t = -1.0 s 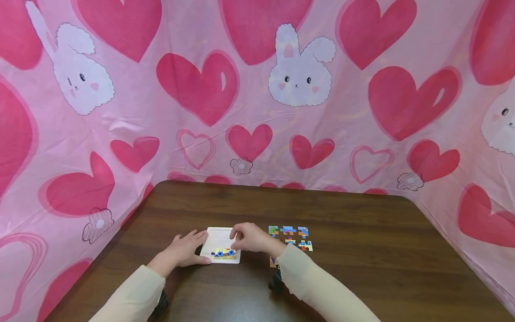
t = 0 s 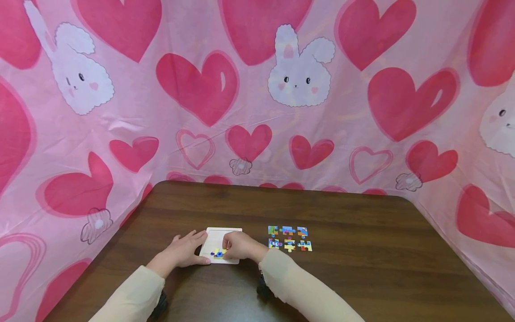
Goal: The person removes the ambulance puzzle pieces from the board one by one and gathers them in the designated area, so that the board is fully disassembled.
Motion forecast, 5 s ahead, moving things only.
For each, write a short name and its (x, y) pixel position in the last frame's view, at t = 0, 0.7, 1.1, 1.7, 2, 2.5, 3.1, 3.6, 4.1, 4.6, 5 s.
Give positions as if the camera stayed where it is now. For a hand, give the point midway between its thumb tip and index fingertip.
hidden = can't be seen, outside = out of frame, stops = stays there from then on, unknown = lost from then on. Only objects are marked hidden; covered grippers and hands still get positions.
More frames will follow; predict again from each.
yellow puzzle piece with blue wheel and dark tab: (219, 254) (218, 253) (219, 252) (221, 253) (227, 252) (247, 249) (271, 246) (286, 254) (291, 262) stops
right hand: (224, 257) (223, 254) (223, 254) (224, 254) (230, 253) (250, 249) (275, 246) (290, 254) (294, 262) stops

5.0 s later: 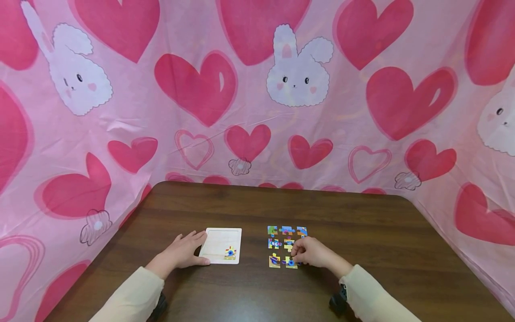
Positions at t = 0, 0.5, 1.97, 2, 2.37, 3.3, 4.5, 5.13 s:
yellow corner puzzle piece with blue wheel and red marks: (230, 254) (230, 254) (230, 254) (230, 254) (229, 254) (230, 253) (238, 247) (265, 243)
right hand: (293, 262) (280, 243) (230, 256) (230, 256) (230, 256) (232, 251) (238, 245) (267, 240)

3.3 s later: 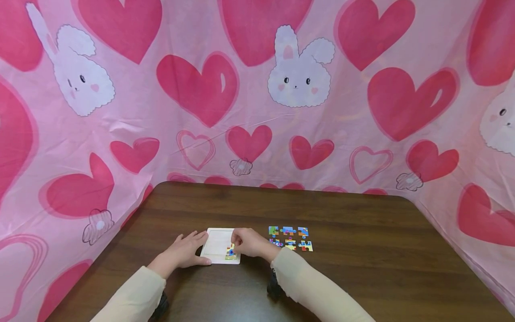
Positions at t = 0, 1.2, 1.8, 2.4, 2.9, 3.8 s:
yellow corner puzzle piece with blue wheel and red marks: (231, 253) (239, 248) (266, 243) (291, 246) (308, 257) (310, 264)
right hand: (233, 251) (239, 245) (268, 240) (294, 244) (310, 254) (311, 261)

